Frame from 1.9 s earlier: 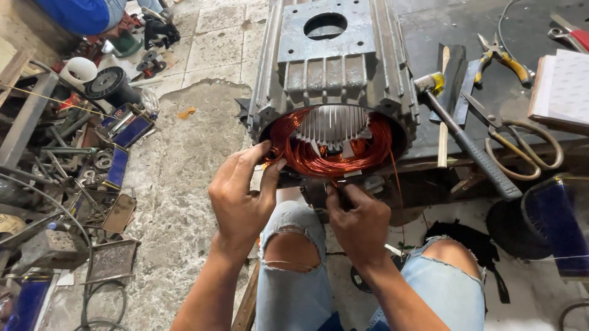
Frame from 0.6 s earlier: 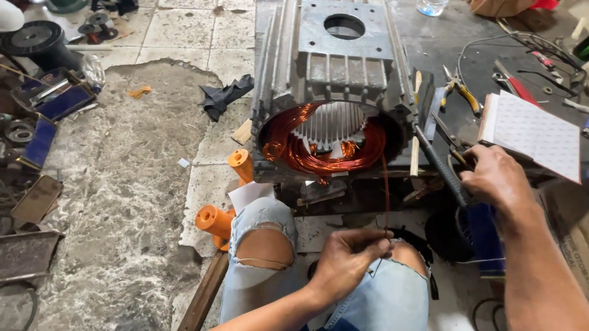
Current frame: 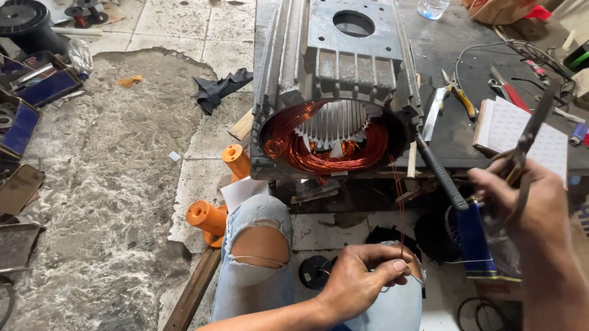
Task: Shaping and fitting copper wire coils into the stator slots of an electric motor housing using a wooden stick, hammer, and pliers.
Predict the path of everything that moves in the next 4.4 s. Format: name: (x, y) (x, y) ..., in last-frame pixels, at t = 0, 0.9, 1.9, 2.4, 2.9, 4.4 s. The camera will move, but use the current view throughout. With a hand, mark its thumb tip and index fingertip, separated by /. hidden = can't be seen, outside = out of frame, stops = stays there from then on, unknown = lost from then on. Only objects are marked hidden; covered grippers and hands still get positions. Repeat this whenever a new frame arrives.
large metal scissors: (516, 164) (487, 253) (444, 305) (444, 300) (508, 268) (495, 288)
copper lead wire strand: (400, 210) (400, 216) (400, 215) (398, 211) (416, 212) (400, 222)
left hand: (401, 265)/(412, 265) (391, 286)/(398, 282) (386, 285)/(390, 286) (386, 284)/(388, 284) (399, 284)/(401, 288) (385, 294)/(389, 293)
right hand: (476, 175)/(485, 176) (475, 274)/(485, 275) (429, 329)/(470, 329) (425, 326)/(468, 330) (501, 288)/(503, 285) (472, 323)/(488, 304)

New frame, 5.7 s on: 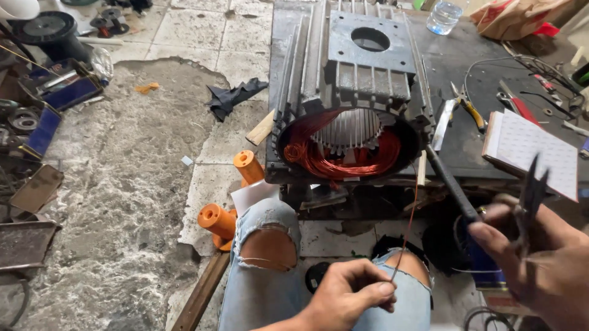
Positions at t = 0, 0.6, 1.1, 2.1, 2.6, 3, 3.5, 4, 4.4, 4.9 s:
large metal scissors: (525, 221) (493, 319) (468, 306) (514, 200) (457, 164) (461, 158) stops
copper lead wire strand: (411, 222) (429, 221) (419, 218) (420, 218) (417, 227) (425, 262) (417, 235) (414, 225) (400, 217) (405, 215)
left hand: (388, 290)/(390, 288) (433, 286)/(431, 290) (412, 285)/(410, 289) (404, 293)/(409, 284) (368, 238)/(385, 225) (391, 171)/(381, 130) (398, 173)/(382, 135) (402, 177)/(386, 136) (408, 219)/(411, 203) (425, 291)/(439, 295)
right hand: (475, 234)/(484, 218) outside outside/(484, 325) (493, 215)/(517, 220) (461, 155)/(459, 154) (419, 189)/(423, 161) (421, 193)/(413, 175) (435, 283)/(426, 277) (423, 295)/(417, 285) (471, 179)/(477, 171)

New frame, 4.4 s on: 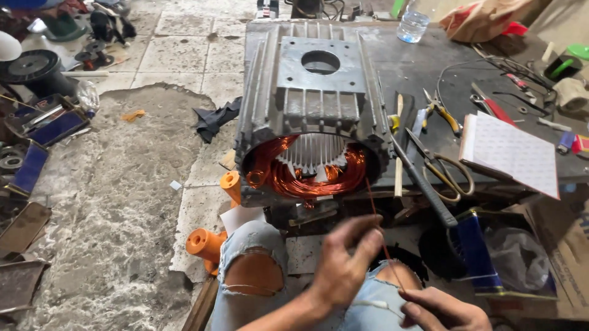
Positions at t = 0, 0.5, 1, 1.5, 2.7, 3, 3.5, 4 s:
large metal scissors: (436, 165) (434, 168) (475, 178) (453, 286) outside outside outside outside
copper lead wire strand: (379, 230) (377, 230) (371, 239) (376, 242) (377, 248) (376, 245) stops
left hand: (375, 235)/(380, 218) (402, 307)/(417, 310) (388, 321)/(404, 318) (393, 323)/(407, 322) outside outside (379, 328)/(383, 325) outside/(383, 324)
right hand: (407, 310)/(401, 299) (445, 186)/(450, 177) (474, 204)/(481, 187) (426, 296)/(432, 292) outside outside outside outside

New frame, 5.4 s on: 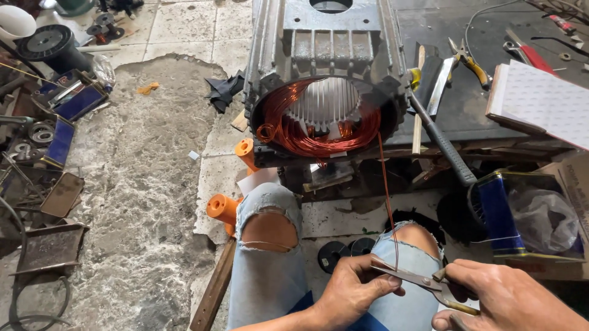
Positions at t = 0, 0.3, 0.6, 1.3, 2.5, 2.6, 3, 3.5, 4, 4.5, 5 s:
large metal scissors: (442, 291) (442, 287) (444, 285) (451, 287) (435, 288) (429, 285) (429, 301) (443, 133) (431, 114) stops
copper lead wire strand: (387, 195) (377, 195) (371, 193) (380, 191) (372, 188) (373, 189) (392, 183) stops
left hand: (394, 282)/(396, 280) (389, 280)/(392, 276) (386, 283)/(389, 273) (385, 279)/(385, 271) (384, 278)/(383, 276) (384, 280)/(384, 279) (372, 279)/(375, 276) (345, 114)/(330, 83) (329, 123)/(329, 88) (333, 119)/(334, 90) (332, 117)/(329, 89)
right hand: (434, 324)/(452, 294) (434, 315)/(463, 293) (434, 303)/(471, 288) (439, 304)/(475, 293) (424, 301)/(452, 289) (418, 308)/(445, 293) (438, 305)/(442, 299) (440, 139)/(471, 138) (367, 155)/(391, 111) (346, 124)/(368, 89) (366, 135)/(372, 101)

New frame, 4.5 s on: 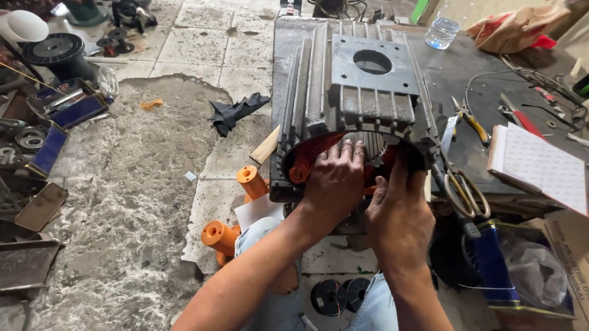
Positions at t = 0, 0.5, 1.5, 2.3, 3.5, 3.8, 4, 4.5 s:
copper lead wire strand: (439, 248) (439, 248) (439, 248) (439, 248) (430, 200) (448, 227) (443, 191) (438, 167)
left hand: (357, 169)/(361, 142) (357, 167)/(356, 141) (361, 192)/(361, 160) (389, 205)/(370, 161) (417, 165)/(420, 167) (418, 167)/(421, 164) (417, 167)/(418, 167) (408, 156)/(417, 163)
right hand: (379, 180)/(402, 151) (396, 192)/(404, 161) (392, 144)/(431, 99) (401, 134)/(432, 90) (445, 238)/(432, 221) (537, 263)/(514, 248) (493, 236)/(499, 207) (446, 185)/(446, 185)

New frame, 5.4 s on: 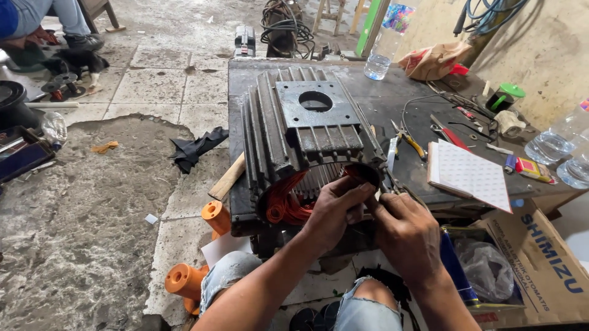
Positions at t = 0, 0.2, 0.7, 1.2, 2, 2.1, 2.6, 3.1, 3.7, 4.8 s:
copper lead wire strand: (375, 193) (375, 192) (379, 186) (368, 190) (368, 188) (369, 187) (371, 183) (373, 179) (372, 191) (372, 191)
left hand: (365, 189)/(368, 191) (365, 187)/(371, 191) (363, 184)/(365, 194) (356, 186)/(369, 187) (353, 184)/(368, 186) (356, 187)/(369, 189) (362, 181)/(354, 201) (364, 180)/(363, 192) (335, 244)/(336, 236) (310, 233)/(321, 209)
right hand: (381, 209)/(371, 196) (383, 212)/(374, 201) (391, 184)/(395, 184) (374, 219)/(367, 206) (364, 210)/(363, 190) (368, 209)/(365, 192) (378, 185)/(373, 187) (377, 181)/(374, 183) (394, 217)/(398, 211) (375, 225)/(373, 210)

